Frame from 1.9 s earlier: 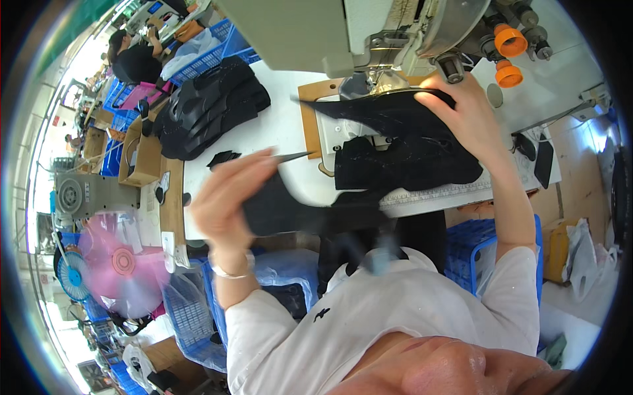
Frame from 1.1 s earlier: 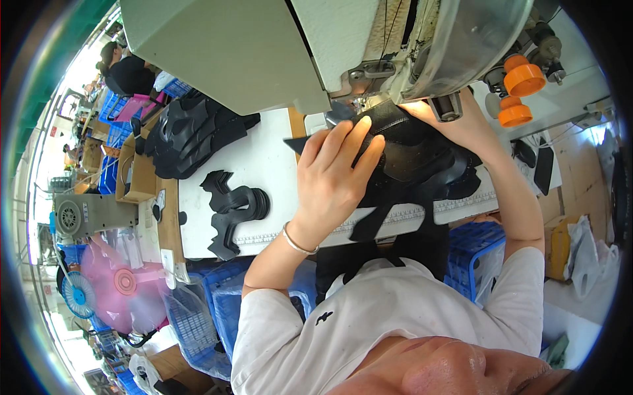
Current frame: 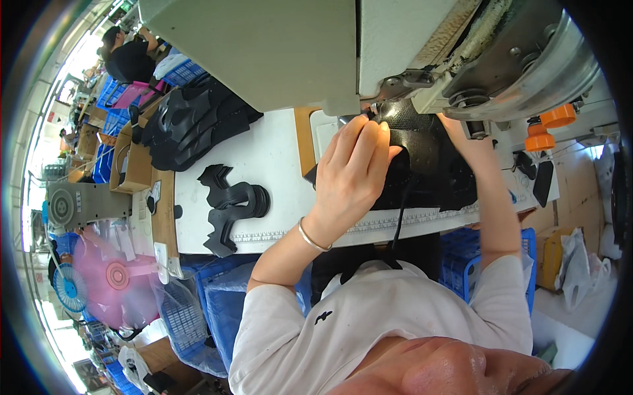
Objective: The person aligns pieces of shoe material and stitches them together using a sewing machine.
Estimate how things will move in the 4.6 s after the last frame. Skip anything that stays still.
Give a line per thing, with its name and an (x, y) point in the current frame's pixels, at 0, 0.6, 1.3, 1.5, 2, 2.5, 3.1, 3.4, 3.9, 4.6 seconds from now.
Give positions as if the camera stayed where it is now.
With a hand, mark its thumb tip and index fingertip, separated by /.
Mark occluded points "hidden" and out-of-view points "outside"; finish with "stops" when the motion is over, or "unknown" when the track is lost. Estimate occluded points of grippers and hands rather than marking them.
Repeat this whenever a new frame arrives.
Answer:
black leather shoe overlay: (415, 166) (405, 150) (400, 147) (408, 144) (445, 173) (430, 166) (404, 183) (410, 185) (411, 188) (413, 183)
left hand: (390, 149)/(384, 130) (371, 139)/(357, 122) (370, 139)/(356, 125) (379, 149)/(384, 132) (425, 149)/(410, 130) (383, 150)/(393, 134) (346, 145)/(363, 131) (391, 177)/(398, 163) (392, 179)/(406, 166) (383, 170)/(399, 164)
right hand: (439, 104)/(446, 95) (427, 150)/(432, 155) (428, 146)/(443, 134) (432, 142)/(437, 131) (434, 131)/(434, 119) (428, 106)/(434, 102) (433, 149)/(431, 138) (432, 172)/(428, 163) (432, 179)/(432, 161) (432, 173)/(433, 162)

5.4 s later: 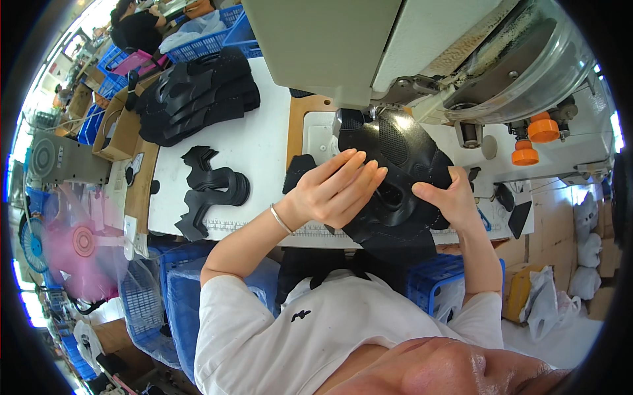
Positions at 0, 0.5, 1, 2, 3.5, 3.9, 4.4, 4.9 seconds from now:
black mesh shoe upper: (392, 143) (395, 133) (398, 131) (397, 140) (384, 142) (383, 146) (390, 147) (398, 137)
black leather shoe overlay: (394, 193) (397, 179) (389, 172) (363, 154) (321, 105) (316, 107) (308, 120) (310, 110)
left hand: (365, 177)/(378, 171) (369, 160)/(380, 154) (365, 156)/(377, 144) (351, 179)/(359, 164) (354, 135)/(353, 128) (359, 139)/(359, 130) (369, 144)/(369, 131) (355, 151)/(362, 133)
right hand: (414, 187)/(419, 184) (417, 171)/(418, 167) (410, 164)/(409, 161) (376, 158)/(385, 182) (387, 132)/(383, 139) (395, 121)/(396, 127) (407, 107)/(410, 109) (366, 158)/(358, 161)

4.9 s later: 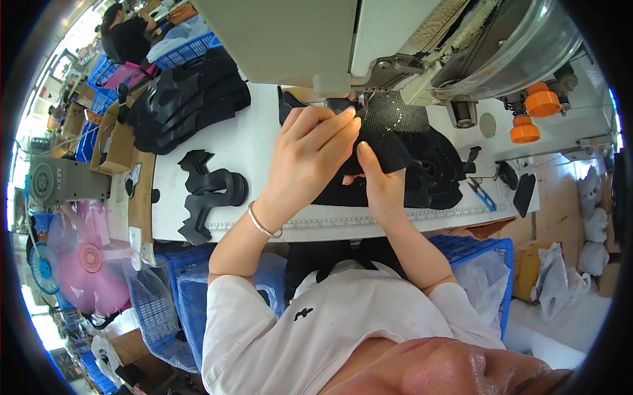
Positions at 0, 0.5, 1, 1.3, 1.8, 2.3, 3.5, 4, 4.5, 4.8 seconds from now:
black mesh shoe upper: (391, 123) (388, 127) (389, 124) (384, 132) (383, 131) (385, 125) (378, 129) (384, 130) (386, 128) (390, 128)
black leather shoe overlay: (297, 105) (283, 130) (282, 136) (332, 155) (331, 158) (333, 159) (360, 163) (369, 166) (372, 159) (376, 161)
left hand: (347, 142)/(352, 123) (349, 147)/(355, 129) (354, 142)/(361, 121) (338, 139)/(344, 122) (334, 142)/(345, 128) (336, 139)/(344, 124) (328, 140)/(349, 122) (328, 135)/(354, 122) (342, 166)/(358, 139) (352, 176)/(363, 151)
right hand: (360, 148)/(352, 151) (367, 146)/(359, 145) (375, 134)/(370, 128) (350, 150)/(346, 141) (346, 148)/(340, 144) (349, 142)/(343, 142) (384, 129)/(377, 131) (394, 112)/(387, 117) (420, 149)/(426, 151) (419, 156)/(429, 163)

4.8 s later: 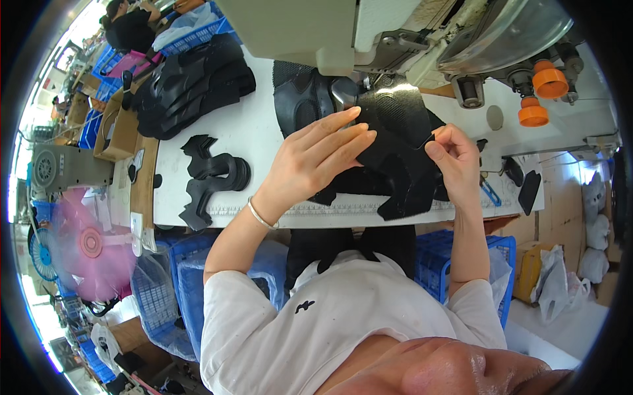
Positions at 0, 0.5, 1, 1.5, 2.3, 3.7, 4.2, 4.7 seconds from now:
black mesh shoe upper: (396, 114) (395, 118) (393, 115) (397, 106) (386, 123) (345, 107) (372, 96) (382, 93)
black leather shoe overlay: (381, 146) (390, 150) (386, 151) (391, 141) (370, 154) (399, 134) (397, 113) hidden
left hand: (356, 161)/(368, 135) (360, 156)/(372, 153) (359, 154)/(366, 151) (363, 135)/(369, 132) (344, 144)/(347, 112) (374, 130)/(382, 110) (368, 126)/(376, 108) (340, 107)/(351, 96)
right hand: (425, 143)/(435, 150) (416, 143)/(427, 147) (418, 140)/(426, 156) (424, 121)/(425, 125) (396, 134)/(408, 150) (411, 105)/(414, 90) (415, 120)/(405, 91) (409, 115)/(393, 85)

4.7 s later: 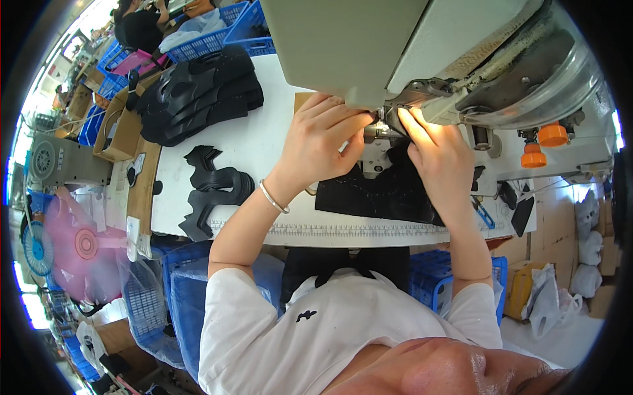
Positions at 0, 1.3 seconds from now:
black mesh shoe upper: (394, 120) (324, 157)
left hand: (354, 131)/(365, 122) (284, 176)/(292, 173)
right hand: (416, 142)/(405, 114) (373, 181)/(383, 171)

